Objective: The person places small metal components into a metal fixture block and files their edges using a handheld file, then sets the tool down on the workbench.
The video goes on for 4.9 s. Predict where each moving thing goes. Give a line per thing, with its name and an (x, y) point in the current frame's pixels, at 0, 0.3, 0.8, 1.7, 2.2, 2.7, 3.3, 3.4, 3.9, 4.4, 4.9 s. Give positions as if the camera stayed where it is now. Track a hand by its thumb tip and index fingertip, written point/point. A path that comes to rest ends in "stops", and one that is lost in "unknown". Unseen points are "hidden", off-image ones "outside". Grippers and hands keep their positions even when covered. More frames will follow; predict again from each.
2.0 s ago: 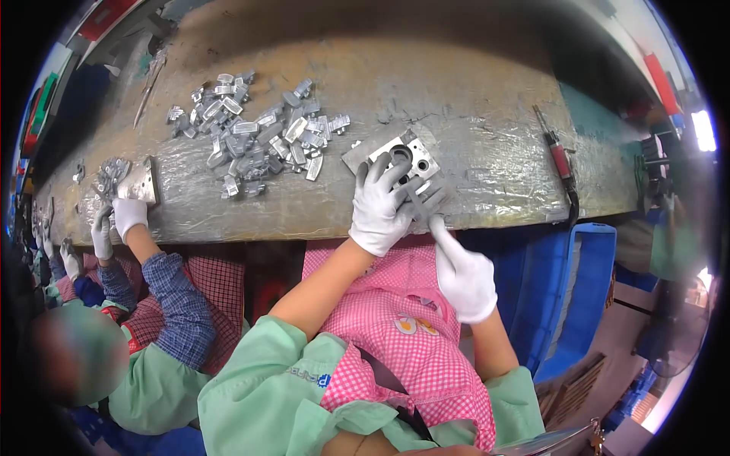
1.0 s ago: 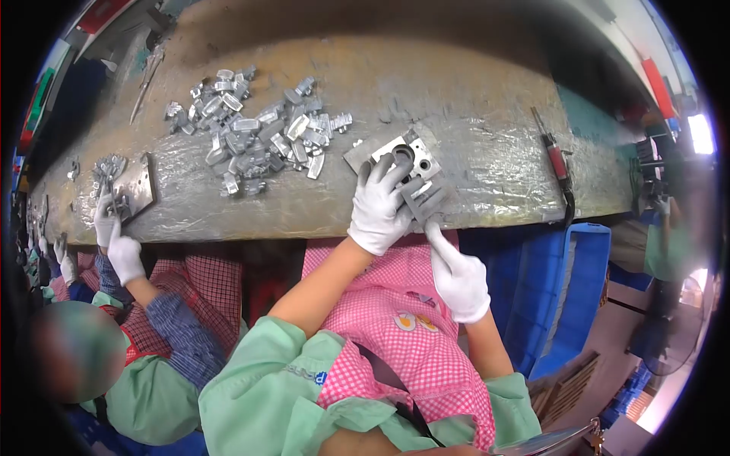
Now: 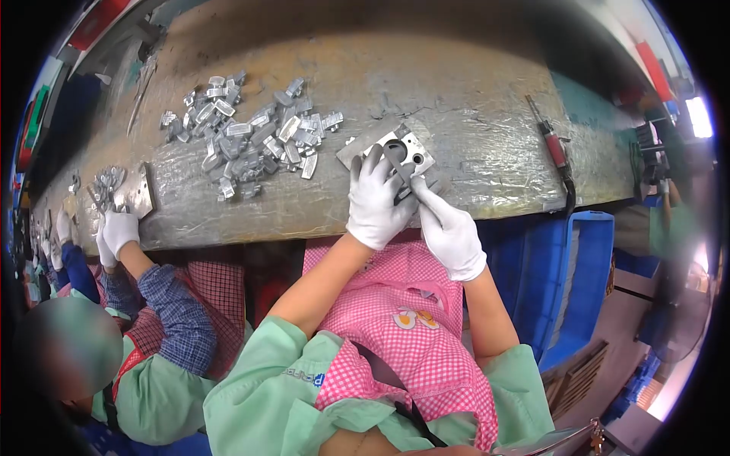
flat metal hand file: (401, 170) (414, 199) (402, 162) (421, 186) (412, 167) (415, 183) (419, 180) (417, 182) (418, 159) (427, 167) (432, 198)
right hand: (420, 205)/(414, 179) (438, 238)/(428, 201) (433, 211)/(420, 178) (442, 220)/(433, 187) (441, 215)/(429, 181) (439, 215)/(429, 181) (445, 213)/(434, 184) (442, 212)/(432, 183) (443, 196)/(434, 167) (449, 202)/(442, 177) (445, 231)/(443, 205)

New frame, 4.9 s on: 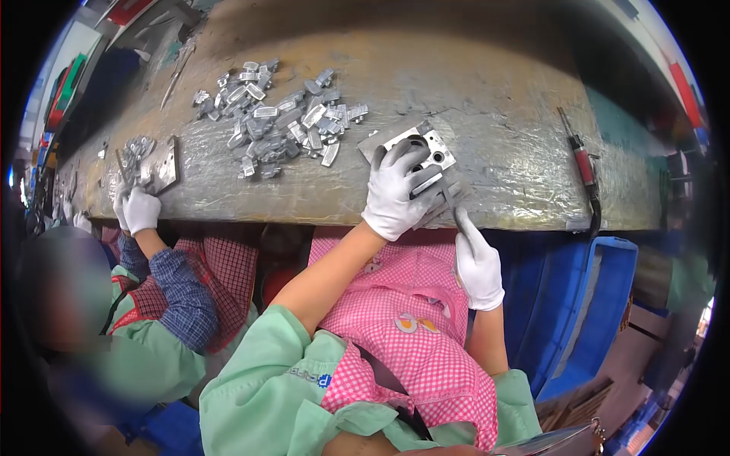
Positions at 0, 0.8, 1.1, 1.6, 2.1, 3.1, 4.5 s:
flat metal hand file: (449, 198) (459, 204) (459, 203) (461, 212) (460, 215) (413, 281) (500, 224)
pile of small metal parts: (277, 117) (269, 114) (251, 109) (208, 101) (198, 111) stops
left hand: (433, 189)/(438, 170) (367, 131)/(365, 119) (296, 117)/(297, 109) (330, 99)/(326, 72) (238, 82)/(244, 70) (354, 188)/(356, 160) (355, 190)/(351, 161)
right hand: (459, 235)/(460, 208) (463, 244)/(465, 217) (459, 241)/(462, 214) (454, 245)/(462, 216) (452, 246)/(459, 217) (419, 298)/(424, 274) (485, 250)/(496, 227)

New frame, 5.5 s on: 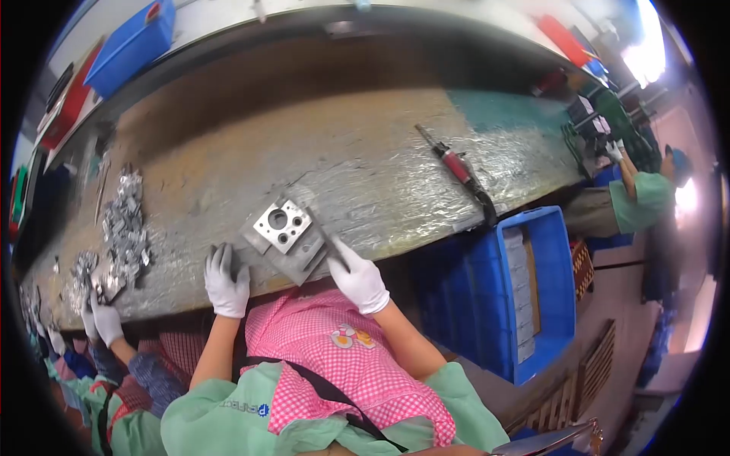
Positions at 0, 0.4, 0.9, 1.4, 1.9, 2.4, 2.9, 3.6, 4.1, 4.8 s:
flat metal hand file: (328, 241) (409, 206) (471, 166) (529, 160) (532, 171) (508, 123) outside hidden hidden hidden
red pneumatic tool with hose: (455, 165) (455, 165) (455, 165) (512, 154) (517, 159) stops
red stool with brown woven cushion: hidden hidden hidden (298, 364) (298, 364) (298, 364) (298, 364) (318, 376) (314, 373) (322, 393)
left hand: (243, 267)/(226, 245) (230, 263)/(216, 246) (229, 256)/(215, 250) (256, 281)/(239, 283) (263, 282)/(244, 285) (268, 292)/(248, 294) (266, 305)/(249, 307) (311, 353)/(298, 361) (321, 266)/(286, 267) (306, 328)/(284, 335)
right hand: (330, 260)/(334, 236) (406, 225)/(410, 207) (469, 191)/(481, 176) (519, 176)/(518, 178) (522, 175)/(522, 177) (511, 145)/(509, 130) outside (267, 8)/outside (337, 241)/(298, 224) (367, 234)/(349, 228)

